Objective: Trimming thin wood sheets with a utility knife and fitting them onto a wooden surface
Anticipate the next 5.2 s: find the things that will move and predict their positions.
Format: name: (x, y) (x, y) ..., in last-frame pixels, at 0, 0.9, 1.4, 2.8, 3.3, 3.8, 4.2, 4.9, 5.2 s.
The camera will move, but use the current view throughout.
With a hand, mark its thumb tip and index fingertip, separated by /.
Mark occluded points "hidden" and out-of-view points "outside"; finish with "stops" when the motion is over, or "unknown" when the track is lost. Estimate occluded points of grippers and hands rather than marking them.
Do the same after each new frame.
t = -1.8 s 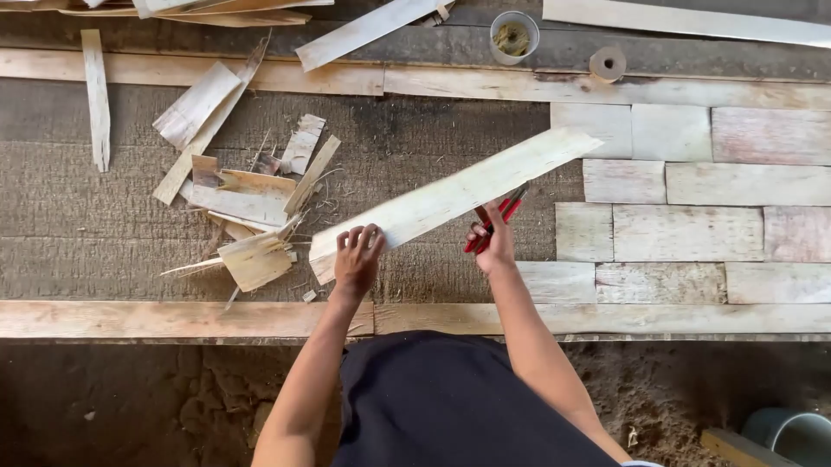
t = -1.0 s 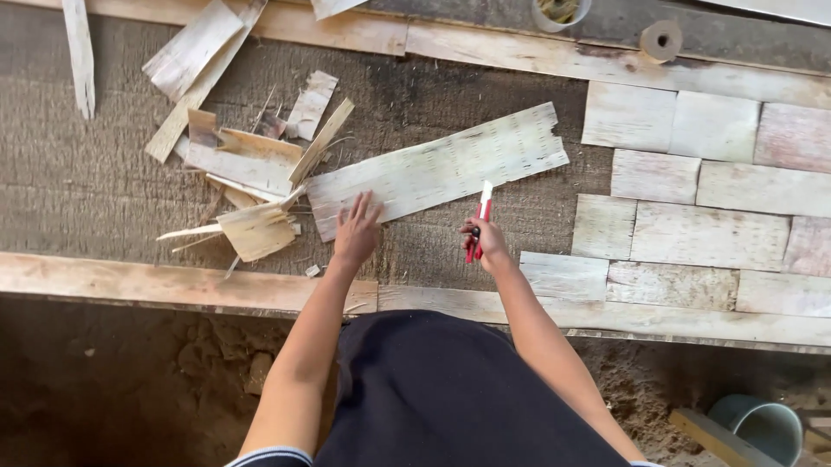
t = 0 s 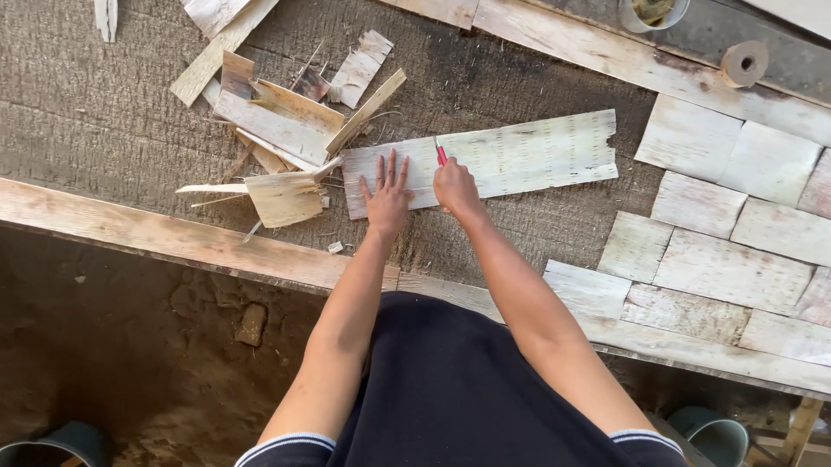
red utility knife: (444, 161) (445, 179) (455, 224) (521, 206) (525, 231) (527, 238) (526, 243) (476, 255) (471, 253)
narrow wood veneer strip: (366, 112) (366, 112) (366, 112) (422, 128) (435, 171) (417, 203) (432, 198) (440, 212) (441, 211)
left hand: (413, 190)/(407, 155) (410, 191)/(407, 155) (412, 192)/(408, 155) (424, 153)/(415, 149) (436, 194)/(428, 188) (413, 209)/(416, 203) (432, 193)/(427, 189) stops
right hand: (440, 171)/(443, 177) (444, 193)/(447, 197) (448, 235)/(452, 243) (505, 198)/(507, 204) (511, 227)/(513, 230) (516, 232)/(514, 233) (516, 235)/(514, 236) (451, 254)/(457, 257) (452, 252)/(454, 254)

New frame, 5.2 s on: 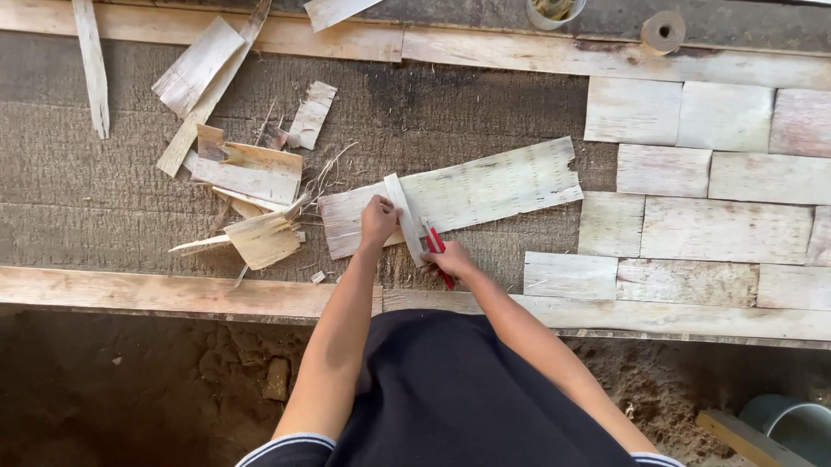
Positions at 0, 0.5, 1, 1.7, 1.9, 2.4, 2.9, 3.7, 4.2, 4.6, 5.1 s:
left hand: (400, 209)/(392, 207) (397, 214)/(393, 206) (400, 221)/(392, 210) (399, 229)/(390, 198) (402, 226)/(394, 198) (405, 225)/(397, 195) (406, 228)/(403, 196) stops

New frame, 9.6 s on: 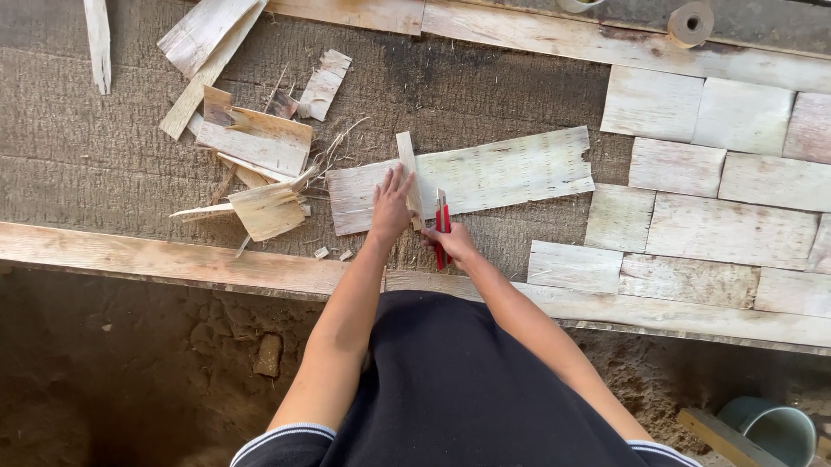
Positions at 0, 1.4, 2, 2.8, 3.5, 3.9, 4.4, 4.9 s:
red utility knife: (443, 228) (432, 183) (421, 176) (423, 195) (444, 225) (438, 201) stops
right hand: (423, 230)/(427, 234) (427, 197)/(435, 177) (412, 195)/(421, 172) (415, 218)/(421, 205) (435, 236)/(439, 237) (431, 218)/(438, 216) (417, 226)/(435, 219) (423, 227)/(437, 220)

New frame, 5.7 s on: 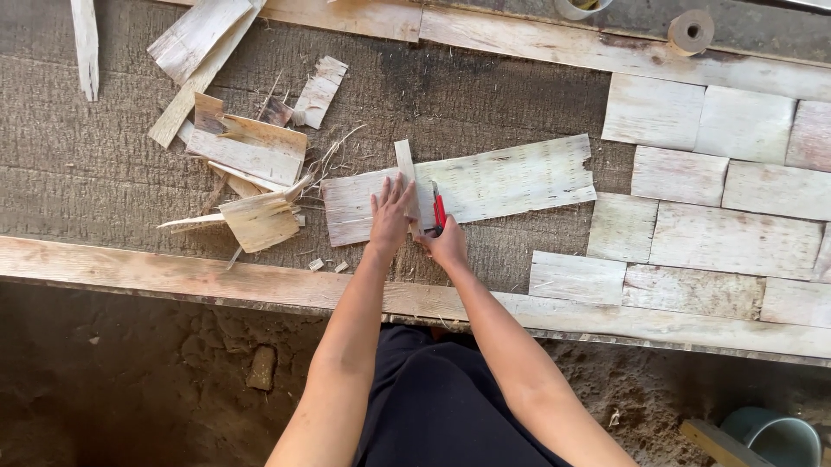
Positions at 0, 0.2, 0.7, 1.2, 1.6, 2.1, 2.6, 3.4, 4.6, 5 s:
red utility knife: (439, 210) (439, 211) (440, 211) (423, 186) (419, 184) (426, 222) (429, 252) (425, 189) (427, 239) (431, 260)
right hand: (420, 239)/(434, 230) (419, 239)/(434, 230) (417, 230)/(437, 226) (415, 204)/(424, 198) (409, 202)/(418, 199) (419, 241)/(429, 229) (423, 272)/(429, 264) (416, 205)/(422, 174) (426, 263)/(423, 227) (428, 277)/(428, 244)

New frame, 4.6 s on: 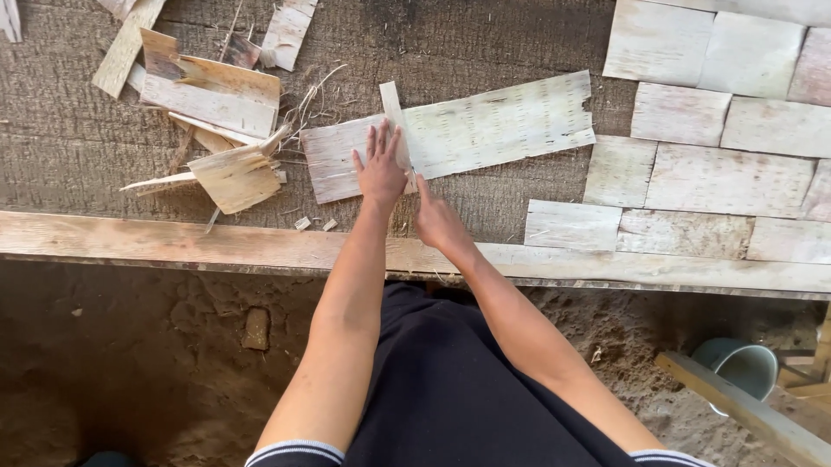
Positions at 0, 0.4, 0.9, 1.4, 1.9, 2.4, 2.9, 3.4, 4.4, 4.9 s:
red utility knife: (423, 192) (429, 214) (418, 140) (407, 130) (414, 164) (426, 211) (430, 189) (411, 128) (421, 187) (426, 209)
right hand: (424, 218)/(418, 179) (427, 232)/(425, 197) (415, 158)/(416, 125) (399, 151)/(399, 119) (411, 187)/(409, 149) (427, 234)/(421, 201) (426, 207)/(424, 174) (405, 153)/(404, 118) (418, 211)/(419, 176) (427, 236)/(420, 200)

